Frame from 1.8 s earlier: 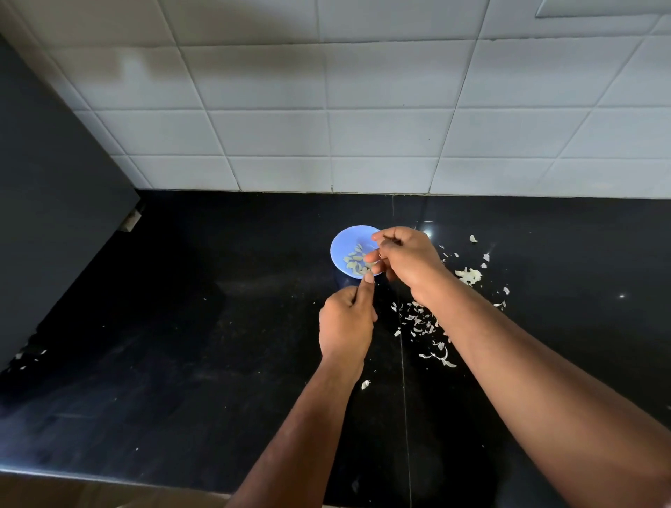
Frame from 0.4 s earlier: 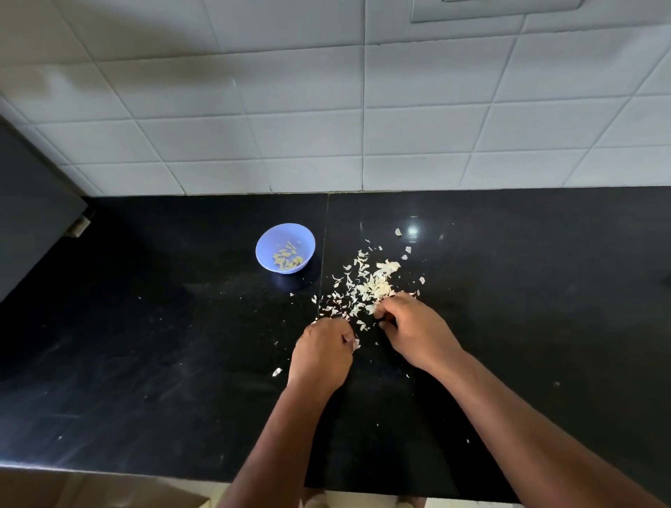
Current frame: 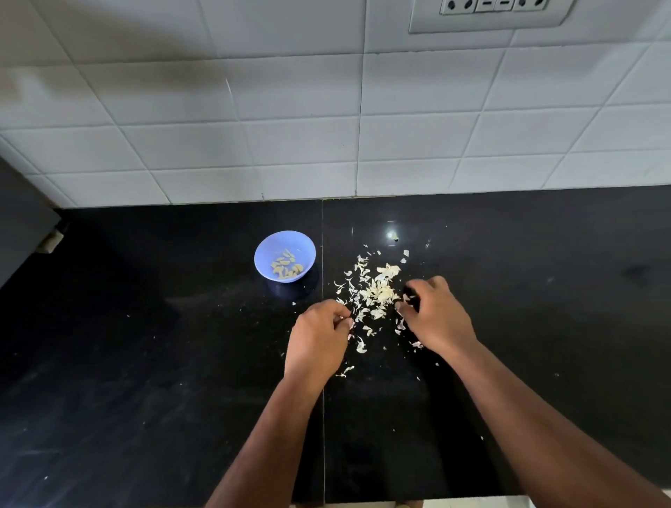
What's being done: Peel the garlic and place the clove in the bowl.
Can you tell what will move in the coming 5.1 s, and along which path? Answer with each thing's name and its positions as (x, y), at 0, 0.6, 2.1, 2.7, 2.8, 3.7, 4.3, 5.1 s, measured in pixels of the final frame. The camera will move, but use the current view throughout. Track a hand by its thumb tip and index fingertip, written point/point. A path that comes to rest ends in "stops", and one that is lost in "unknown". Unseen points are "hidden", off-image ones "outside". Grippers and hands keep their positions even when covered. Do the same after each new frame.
small garlic clove: hidden hidden (369, 286) (375, 293) (377, 293) (375, 286) (370, 283) (395, 288)
left hand: (344, 316)/(349, 313) (358, 299)/(361, 296) (367, 291)/(375, 295) (369, 292)/(374, 298) (369, 295)/(374, 302) (367, 279)/(372, 282) (366, 289)/(366, 281) (390, 287)/(389, 288)
right hand: (400, 302)/(407, 285) (419, 306)/(402, 293) (375, 284)/(369, 282) (380, 294)/(370, 295) (381, 294)/(373, 292) (379, 291)/(371, 290) (402, 283)/(395, 276) (400, 289)/(399, 289)

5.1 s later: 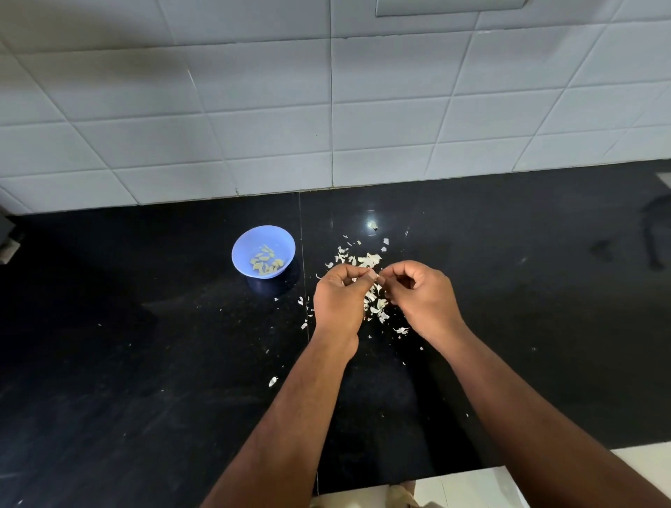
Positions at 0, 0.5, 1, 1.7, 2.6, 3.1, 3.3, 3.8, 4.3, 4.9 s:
small garlic clove: (376, 277) (366, 275) (370, 266) (364, 270) (361, 262) (364, 264) (366, 266) (364, 273) (350, 269) (345, 270)
left hand: (371, 275)/(371, 276) (359, 279)/(360, 281) (363, 268)/(369, 266) (361, 272)/(365, 272) (359, 264)/(360, 265) (358, 267)/(365, 269) (358, 267)/(361, 267) (354, 270)/(354, 273) (348, 271)/(351, 272) (338, 270)/(349, 276)
right hand: (382, 277)/(381, 277) (374, 278)/(370, 273) (378, 269)/(374, 268) (370, 269)/(368, 266) (369, 261)/(365, 257) (372, 264)/(359, 267) (373, 267)/(363, 269) (374, 267)/(368, 277) (375, 262)/(366, 254) (363, 276)/(359, 269)

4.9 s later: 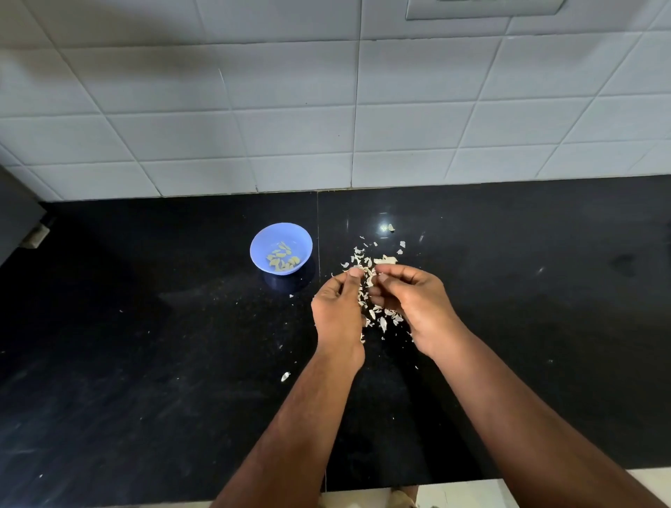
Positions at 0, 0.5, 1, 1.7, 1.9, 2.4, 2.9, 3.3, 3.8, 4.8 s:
small garlic clove: (362, 270) (334, 279) (363, 281) (363, 270) (362, 267) (357, 269) (359, 265) (361, 262) (357, 262) (317, 255)
left hand: (355, 270)/(366, 277) (326, 275)/(333, 279) (359, 284)/(363, 289) (356, 269)/(363, 272) (358, 270)/(365, 271) (352, 270)/(358, 276) (324, 264)/(336, 287) (357, 267)/(361, 266) (354, 268)/(361, 266) (285, 260)/(297, 288)
right hand: (380, 277)/(376, 270) (375, 304)/(372, 309) (367, 283)/(359, 284) (380, 256)/(371, 274) (365, 262)/(359, 279) (365, 266)/(358, 275) (370, 265)/(365, 261) (364, 268)/(363, 261) (361, 262)/(354, 266) (321, 253)/(317, 254)

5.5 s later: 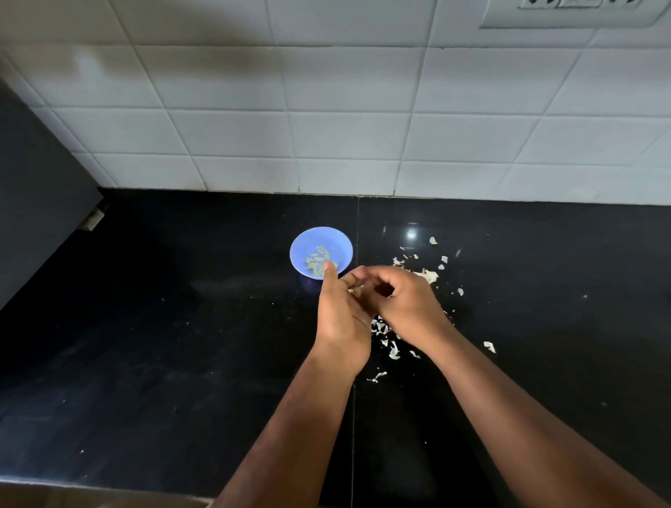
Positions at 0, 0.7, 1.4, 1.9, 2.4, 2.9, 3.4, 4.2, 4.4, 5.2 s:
small garlic clove: (351, 290) (416, 274) (415, 272) (428, 276) (436, 276) (441, 276) (433, 279) (427, 276) stops
left hand: (327, 263)/(371, 271) (414, 280)/(418, 283) (401, 274)/(412, 283) (422, 276)/(429, 281) (429, 279)/(435, 283) (434, 279)/(444, 283) (429, 279)/(431, 280) (423, 277)/(420, 272) (421, 275)/(418, 274) (418, 285)/(419, 284)
right hand: (365, 290)/(354, 280) (423, 273)/(421, 273) (422, 273)/(413, 276) (432, 279)/(432, 279) (440, 280)/(440, 289) (461, 273)/(465, 292) (439, 276)/(434, 269) (430, 279)/(426, 275) (429, 279)/(428, 270) (432, 272)/(431, 263)

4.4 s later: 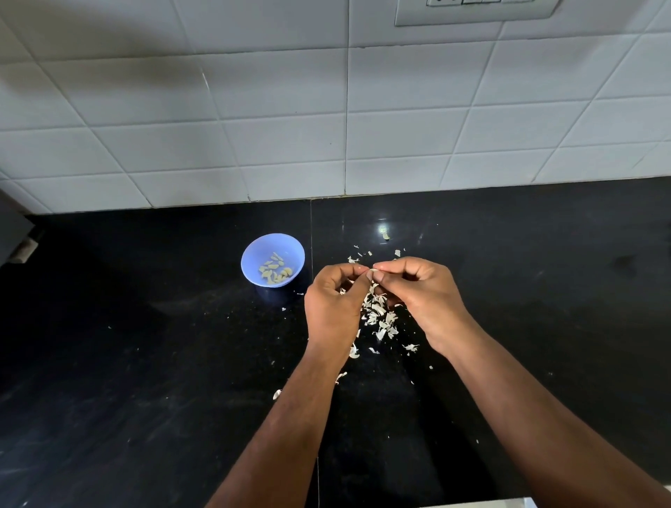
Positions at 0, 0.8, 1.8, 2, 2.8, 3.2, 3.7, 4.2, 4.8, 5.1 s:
small garlic clove: (373, 272) (374, 275) (371, 272) (368, 271) (368, 271) (372, 271) (364, 274) (360, 273) (352, 271) (351, 264)
left hand: (369, 273)/(366, 271) (367, 283)/(367, 281) (362, 272)/(370, 272) (358, 272)/(366, 275) (362, 270)/(367, 269) (372, 274)/(372, 279) (362, 279)/(362, 281) (352, 270)/(361, 273) stops
right hand: (375, 275)/(374, 267) (378, 268)/(376, 259) (379, 271)/(369, 272) (374, 271)/(363, 272) (383, 262)/(368, 256) (375, 271)/(367, 264) (368, 276)/(363, 274) (368, 271)/(362, 270) (358, 274)/(350, 264) (354, 268)/(349, 269)

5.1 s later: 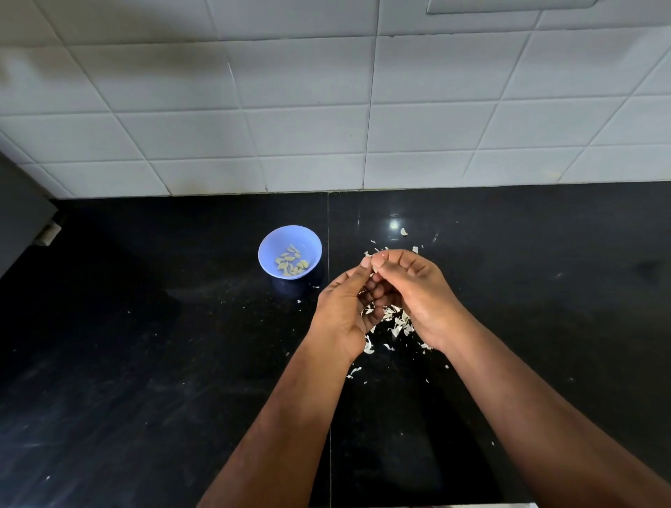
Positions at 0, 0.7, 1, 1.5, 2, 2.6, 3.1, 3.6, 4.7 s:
small garlic clove: (370, 259) (343, 254) hidden hidden hidden hidden hidden hidden hidden
papery garlic husk piece: hidden hidden hidden (400, 267) (393, 269) (396, 273) (416, 274) (416, 274) hidden
left hand: (373, 261)/(378, 273) (315, 277)/(313, 305) (310, 293)/(313, 291) (352, 270)/(355, 299) (359, 271)/(364, 275) (390, 276)/(389, 281) (378, 290)/(374, 277) (381, 294)/(382, 296) (379, 266)/(384, 275)
right hand: (373, 263)/(368, 264) (349, 253)/(344, 251) (301, 247)/(291, 242) (441, 257)/(429, 255) (400, 270)/(394, 268) (397, 279)/(393, 278) (440, 282)/(439, 276) (426, 313)/(414, 309) (390, 269)/(387, 267)

